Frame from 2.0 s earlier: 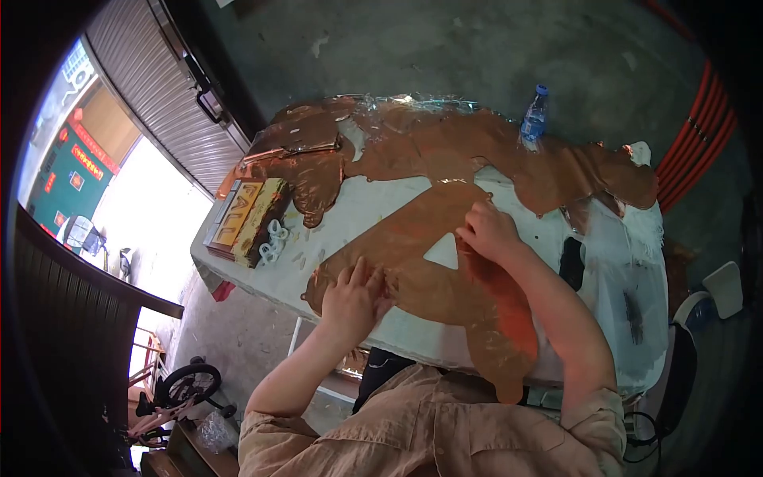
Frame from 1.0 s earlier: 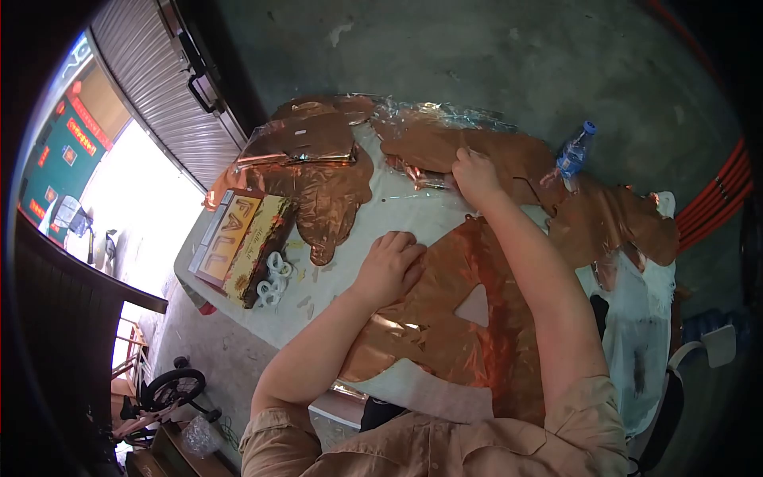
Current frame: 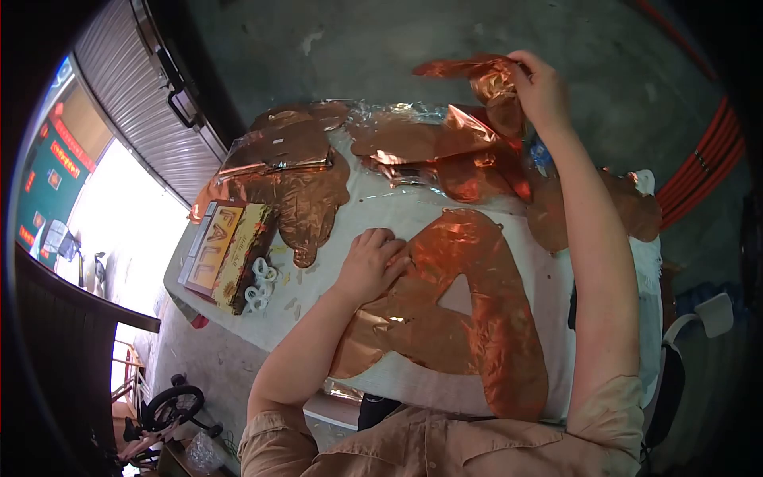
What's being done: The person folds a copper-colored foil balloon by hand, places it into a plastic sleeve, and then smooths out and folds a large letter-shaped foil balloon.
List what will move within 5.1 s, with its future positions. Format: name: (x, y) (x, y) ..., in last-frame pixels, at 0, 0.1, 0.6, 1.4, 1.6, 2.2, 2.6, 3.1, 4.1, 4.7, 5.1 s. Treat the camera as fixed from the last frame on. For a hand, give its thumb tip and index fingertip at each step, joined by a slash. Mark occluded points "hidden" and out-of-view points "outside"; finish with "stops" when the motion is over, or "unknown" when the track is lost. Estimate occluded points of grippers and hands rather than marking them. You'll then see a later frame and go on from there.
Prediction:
copper foil letter F balloon: (491, 107) (496, 113) (497, 185) (643, 170) (526, 244) (454, 317) (476, 316) (448, 320) (448, 320) (447, 315) (454, 306)
left hand: (403, 262)/(403, 244) (405, 264)/(404, 246) (407, 276)/(412, 260) (424, 313)/(422, 282) (421, 310)/(419, 277) (416, 320)/(413, 286) (409, 324)/(407, 287) (409, 324)/(408, 286) (405, 346)/(405, 299) (432, 306)/(436, 287) (436, 315)/(438, 288)
right hand: (510, 62)/(511, 57) (543, 61)/(539, 54) (541, 210)/(533, 200) (651, 212)/(642, 221) (515, 332)/(516, 329) (451, 324)/(454, 284) (478, 329)/(497, 287) (450, 333)/(465, 286) (441, 339)/(460, 290) stops

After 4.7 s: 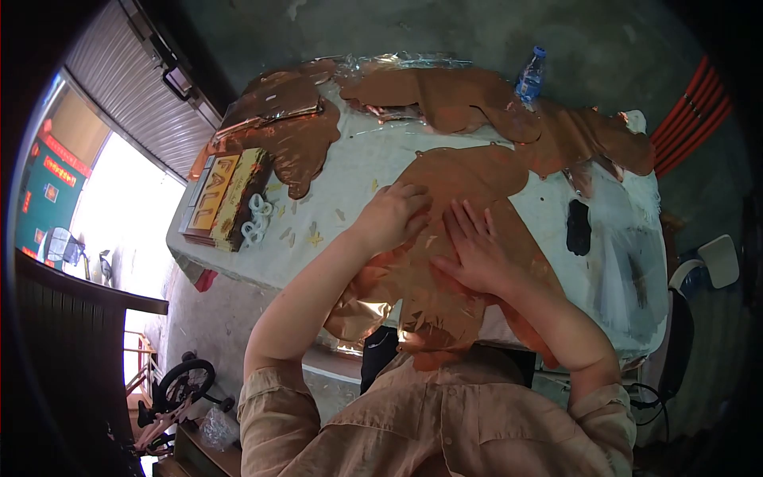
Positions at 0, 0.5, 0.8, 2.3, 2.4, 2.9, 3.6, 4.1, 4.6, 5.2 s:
copper foil letter F balloon: (441, 238) (449, 230) stops
copper foil letter L balloon: (577, 134) (577, 134) (580, 136) (571, 130) (571, 129) (567, 129) (567, 128) (567, 129) (567, 129) (600, 104)
right hand: (436, 258)/(451, 210) (439, 255)/(455, 207) (537, 178)/(538, 169) (527, 127)/(531, 127) (529, 126)/(530, 115) (526, 131)/(520, 112) (524, 134)/(528, 124) (517, 132)/(520, 130) (520, 134)/(522, 132) (625, 86)/(627, 86)

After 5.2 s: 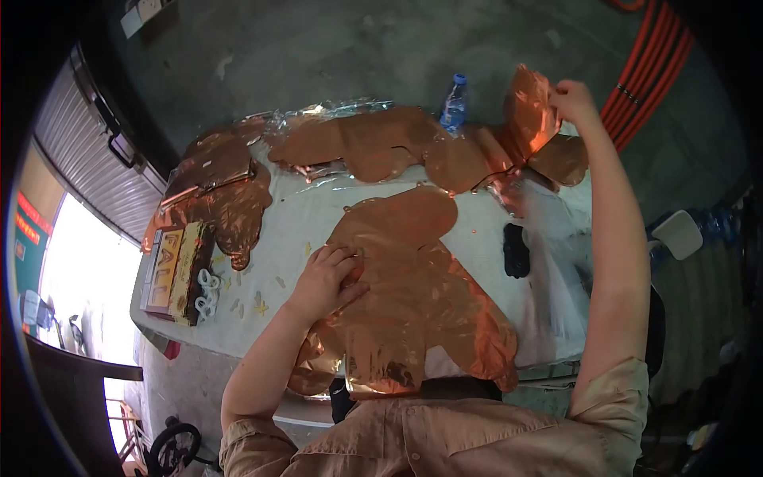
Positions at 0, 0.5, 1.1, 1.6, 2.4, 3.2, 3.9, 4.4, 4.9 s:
copper foil letter L balloon: (528, 117) (578, 64) (414, 290) (400, 301) (403, 300) (401, 296) stops
right hand: (549, 98)/(552, 97) outside (395, 395)/(390, 393) (411, 306)/(397, 269) (387, 238)/(384, 224) (387, 237)/(384, 216) (381, 225)/(379, 214) (383, 225)/(382, 214) (388, 217)/(384, 211)

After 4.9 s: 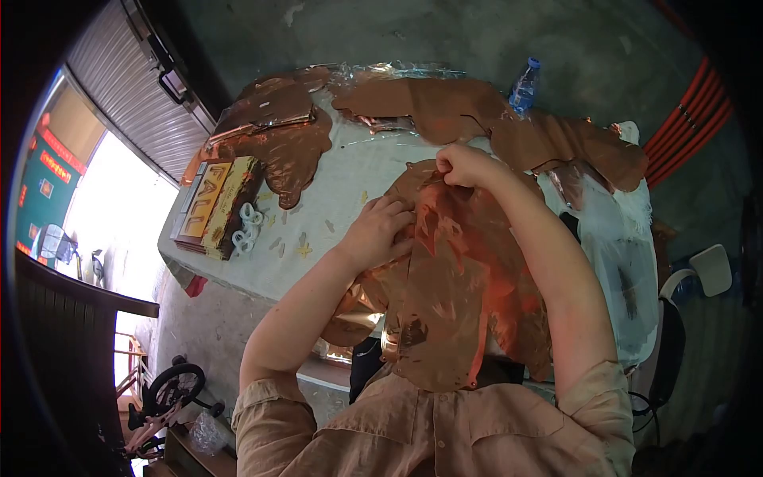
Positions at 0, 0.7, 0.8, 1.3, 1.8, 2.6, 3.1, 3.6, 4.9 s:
copper foil letter L balloon: (451, 260) (439, 252) (437, 250) (439, 244) (435, 246) (432, 264) (436, 262) (438, 266) (433, 271)
left hand: (406, 241)/(414, 219) (399, 240)/(406, 222) (400, 240)/(405, 222) (400, 233)/(405, 222) (400, 238)/(405, 222) (381, 283)/(395, 267) (389, 308)/(396, 288) (389, 308)/(396, 290) (401, 357)/(394, 341)
right hand: (450, 181)/(447, 174) (429, 182)/(425, 182) (418, 180)/(416, 177) (435, 175)/(429, 171) (408, 195)/(404, 188) (415, 215)/(411, 199) (417, 219)/(414, 195) (422, 249)/(415, 211) unknown

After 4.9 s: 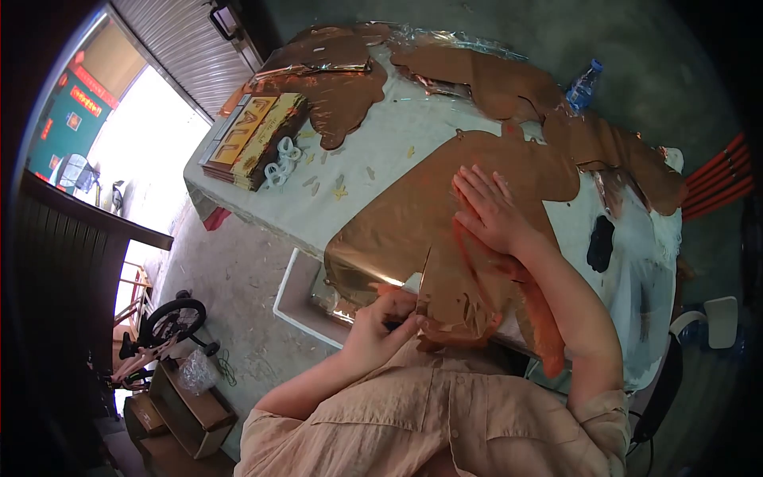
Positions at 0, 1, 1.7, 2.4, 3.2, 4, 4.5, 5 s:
copper foil letter L balloon: (467, 241) (475, 228) (477, 216) (483, 208) (482, 212) (495, 215) stops
left hand: (420, 321)/(415, 303) (412, 312)/(404, 296) (429, 191)/(436, 179) (441, 156)/(454, 148) (460, 165)/(465, 159) (462, 168)/(465, 159) (476, 182)/(481, 172) (496, 192)/(503, 174)

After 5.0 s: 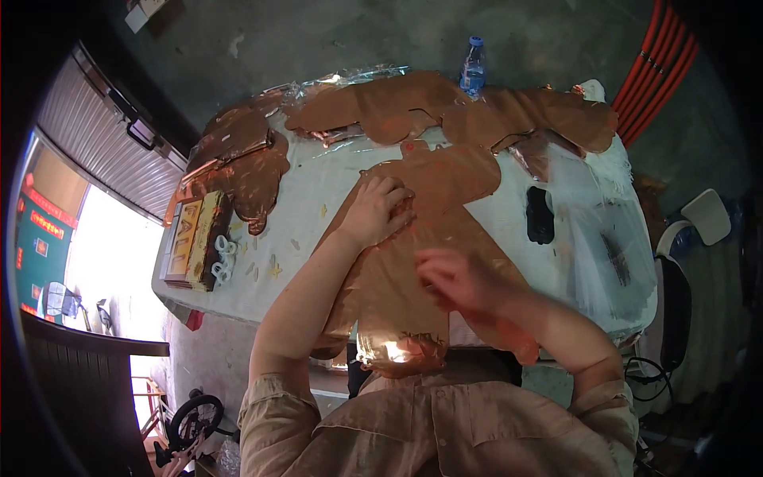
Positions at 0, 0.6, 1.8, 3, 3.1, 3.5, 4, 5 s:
copper foil letter L balloon: (420, 236) (420, 236) (414, 238) (400, 250) (397, 251) (399, 252) (396, 252) (418, 234)
left hand: (410, 216)/(411, 196) (409, 214)/(411, 197) (410, 217)/(410, 201) (349, 289)/(350, 274) (349, 292)/(351, 274) (356, 293)/(354, 269) (352, 295)/(353, 273) (407, 212)/(410, 206)
right hand: (427, 276)/(420, 269) (456, 221)/(452, 215) (453, 221)/(449, 212) (423, 246)/(427, 202) (423, 245)/(427, 202) (425, 245)/(425, 201) (425, 244)/(428, 200) (420, 248)/(429, 206)

